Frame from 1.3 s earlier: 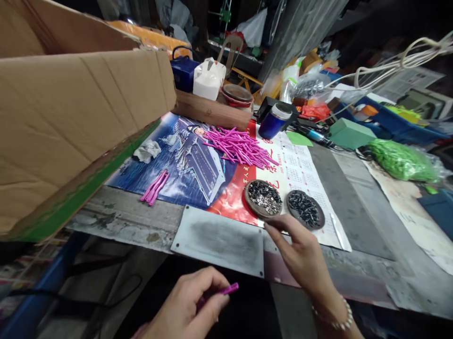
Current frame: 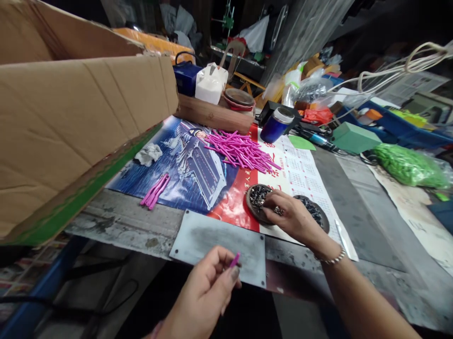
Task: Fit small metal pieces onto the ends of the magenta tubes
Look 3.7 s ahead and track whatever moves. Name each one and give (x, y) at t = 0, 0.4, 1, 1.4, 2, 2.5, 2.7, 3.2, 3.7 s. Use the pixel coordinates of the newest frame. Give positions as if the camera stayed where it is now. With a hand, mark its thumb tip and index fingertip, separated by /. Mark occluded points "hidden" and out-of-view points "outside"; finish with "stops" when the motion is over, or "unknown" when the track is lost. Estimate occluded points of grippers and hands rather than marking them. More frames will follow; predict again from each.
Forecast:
magenta tube: (234, 262) (245, 260) (238, 265) (232, 260) (223, 265) (222, 272) (232, 282) (230, 309) (229, 307)
small metal piece: hidden hidden hidden (250, 260) (245, 264) (238, 280) (239, 285) (238, 309) hidden
left hand: (240, 259)/(237, 273) (253, 259)/(249, 267) (248, 266)/(245, 271) (250, 267)/(249, 259) (232, 266)/(229, 278) (238, 275)/(235, 285) (234, 285)/(238, 287) (223, 310)/(229, 318) (219, 307)/(223, 320)
right hand: (265, 207)/(264, 211) (270, 208)/(265, 210) (265, 210)/(267, 216) (254, 268)/(260, 272) (246, 286)/(244, 266) (242, 286)/(240, 289) (249, 284)/(246, 289) (245, 299)/(245, 314) (237, 313)/(234, 310)

